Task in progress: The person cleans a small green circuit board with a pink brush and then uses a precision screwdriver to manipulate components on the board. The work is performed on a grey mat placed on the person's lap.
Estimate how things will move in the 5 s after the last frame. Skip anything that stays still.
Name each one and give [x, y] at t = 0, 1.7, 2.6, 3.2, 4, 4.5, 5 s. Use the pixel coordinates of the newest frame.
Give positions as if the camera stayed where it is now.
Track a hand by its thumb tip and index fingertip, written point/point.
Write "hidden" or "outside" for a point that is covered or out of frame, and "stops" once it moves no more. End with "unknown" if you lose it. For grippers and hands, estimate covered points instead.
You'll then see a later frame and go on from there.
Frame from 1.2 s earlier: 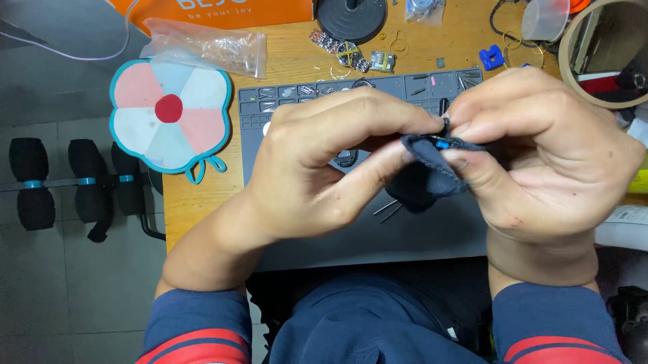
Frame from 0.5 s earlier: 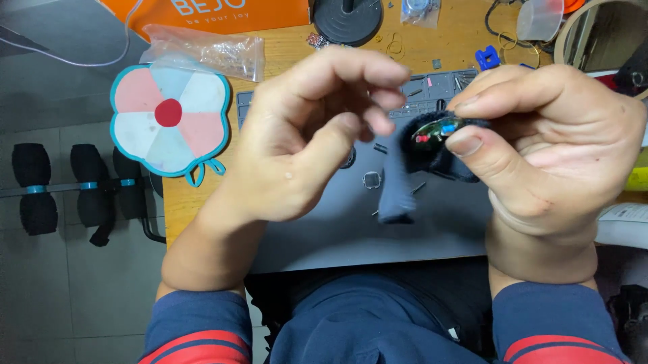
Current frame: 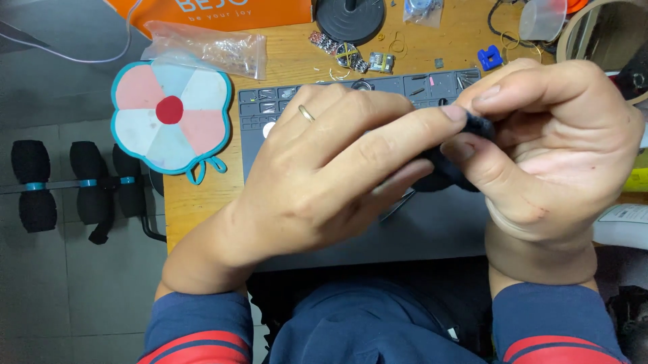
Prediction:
small green circuit board: hidden [167, 179] [365, 116] [382, 118] [367, 108] stops
pink brush with black handle: hidden [396, 159] [428, 109] [417, 112] [413, 103] [414, 107] [422, 101]
dark navy cleaning cloth: [448, 162] [176, 93] stops
left hand: [421, 160]/[446, 113] [178, 188]/[160, 179] [365, 128]/[361, 103] [382, 121]/[379, 104] [370, 118]/[362, 99] [378, 112]/[366, 94] [378, 115]/[368, 95]

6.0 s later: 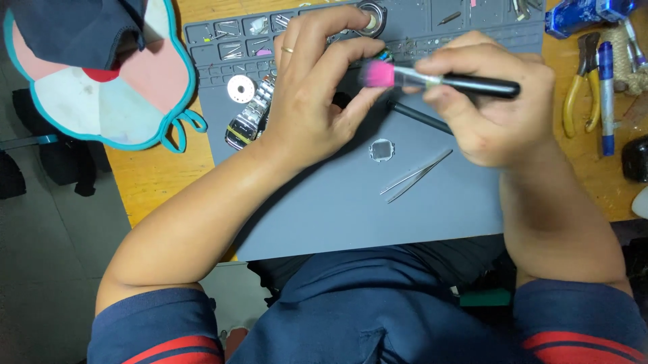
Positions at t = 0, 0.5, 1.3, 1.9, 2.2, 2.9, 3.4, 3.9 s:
small green circuit board: [384, 58] [382, 76] [381, 67] [381, 70] [378, 65] [377, 59] [380, 65] [382, 70]
pink brush with black handle: [440, 81] [477, 60] [472, 66] [481, 57] [469, 69] [432, 97] [437, 116] [462, 84]
left hand: [391, 77]/[378, 48] [393, 81]/[371, 63] [383, 82]/[382, 44] [389, 84]/[376, 47] [387, 80]/[374, 44] [383, 82]/[374, 44] [388, 81]/[377, 47] [393, 81]/[377, 54]
right hand: [435, 78]/[434, 56] [457, 58]/[451, 43] [446, 71]/[449, 53] [458, 63]/[457, 50] [445, 76]/[444, 55] [421, 107]/[415, 88] [422, 115]/[416, 95] [440, 94]/[437, 71]

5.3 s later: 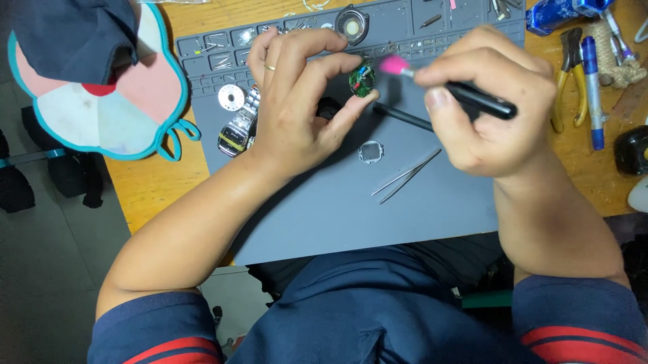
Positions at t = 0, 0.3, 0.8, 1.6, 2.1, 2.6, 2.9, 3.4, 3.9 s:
pink brush with black handle: [447, 87] [453, 88] [449, 70] [425, 90] [440, 95] [433, 79] [438, 98] [436, 82] [413, 109]
left hand: [371, 93]/[354, 65] [370, 89]/[357, 57] [372, 92]/[357, 62] [366, 91]/[356, 56] [372, 92]/[354, 67] [371, 93]/[342, 81] [368, 90]/[348, 79] [371, 91]/[352, 75] [361, 89]/[346, 76]
right hand: [428, 88]/[417, 81] [433, 84]/[421, 75] [435, 73]/[424, 66] [416, 91]/[404, 86] [417, 89]/[414, 74] [414, 83]/[415, 64] [414, 91]/[412, 76] [414, 84]/[415, 68] [393, 108]/[395, 95]

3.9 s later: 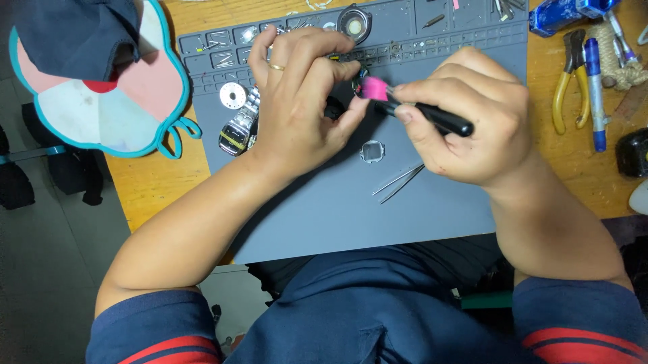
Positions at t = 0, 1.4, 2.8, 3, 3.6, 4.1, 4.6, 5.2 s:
small green circuit board: [359, 81] [376, 90] [369, 90] [356, 66] [360, 70] [361, 66] [360, 71] [363, 75]
pink brush with black handle: [417, 108] [459, 74] [461, 105] [427, 102] [426, 100] [432, 97] [435, 102] [442, 105]
left hand: [365, 87]/[349, 75] [370, 109]/[377, 62] [370, 113]/[377, 71] [349, 92]/[369, 57] [352, 95]/[373, 60] [354, 91]/[371, 55] [356, 98]/[375, 60] [355, 100]/[378, 61]
right hand: [397, 107]/[398, 94] [466, 50]/[435, 64] [456, 120]/[444, 84] [416, 101]/[411, 81] [418, 107]/[412, 78] [419, 99]/[414, 75] [434, 108]/[425, 80] [432, 93]/[422, 82]

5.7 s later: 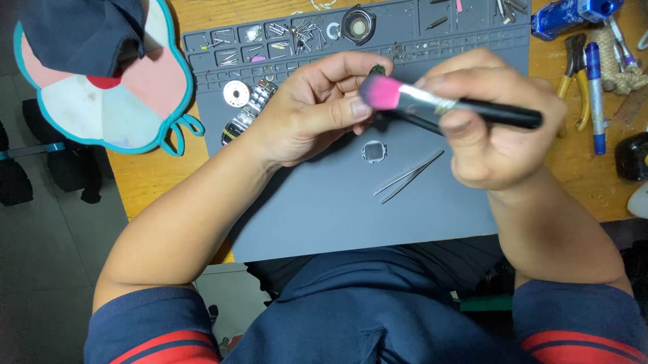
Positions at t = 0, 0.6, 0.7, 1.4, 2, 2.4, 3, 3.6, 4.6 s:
small green circuit board: [376, 74] [368, 85] [371, 84] [371, 85] [374, 92] [366, 83] [379, 111] [382, 134] [452, 123]
pink brush with black handle: [451, 106] [449, 100] [452, 119] [473, 100] [478, 97] [502, 60] [438, 87] [438, 87] hidden
left hand: [366, 107]/[390, 69] [359, 104]/[381, 88] [359, 101]/[383, 83] [357, 105]/[383, 86] [358, 110]/[387, 91] [355, 101]/[380, 81] [373, 125]/[385, 98] [380, 151]/[387, 123] [367, 260]/[343, 237]
right hand: [447, 105]/[436, 81] [437, 100]/[429, 83] [440, 110]/[427, 97] [465, 107]/[450, 76] [473, 108]/[461, 73] [478, 44]/[480, 58] [418, 100]/[424, 72] [395, 135]/[390, 122] [443, 138]/[438, 100]

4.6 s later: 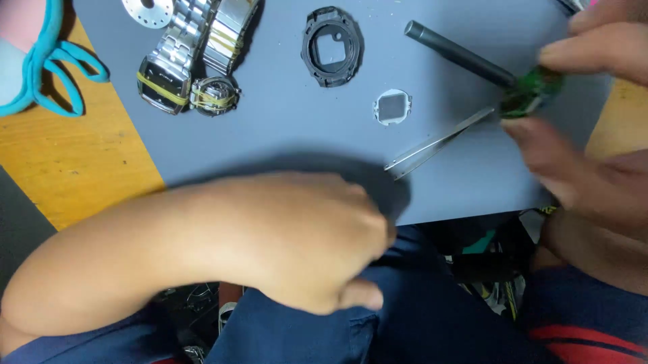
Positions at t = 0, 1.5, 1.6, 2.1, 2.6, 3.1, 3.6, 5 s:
small green circuit board: [532, 92] [393, 117] [392, 117] [392, 117] [391, 117] [388, 117] [386, 113] [392, 115]
left hand: [379, 302]/[343, 257] [383, 274]/[358, 255] [383, 271]/[358, 253] [382, 274]/[357, 253] [385, 273]/[374, 247] [383, 274]/[374, 247] [384, 271]/[373, 243] [392, 281]/[383, 251]
right hand: [508, 116]/[517, 47] [386, 114]/[389, 87] [386, 115]/[390, 86] [385, 120]/[390, 87] [380, 120]/[385, 90] [376, 115]/[381, 93] [380, 108]/[384, 88] [586, 118]/[566, 69]

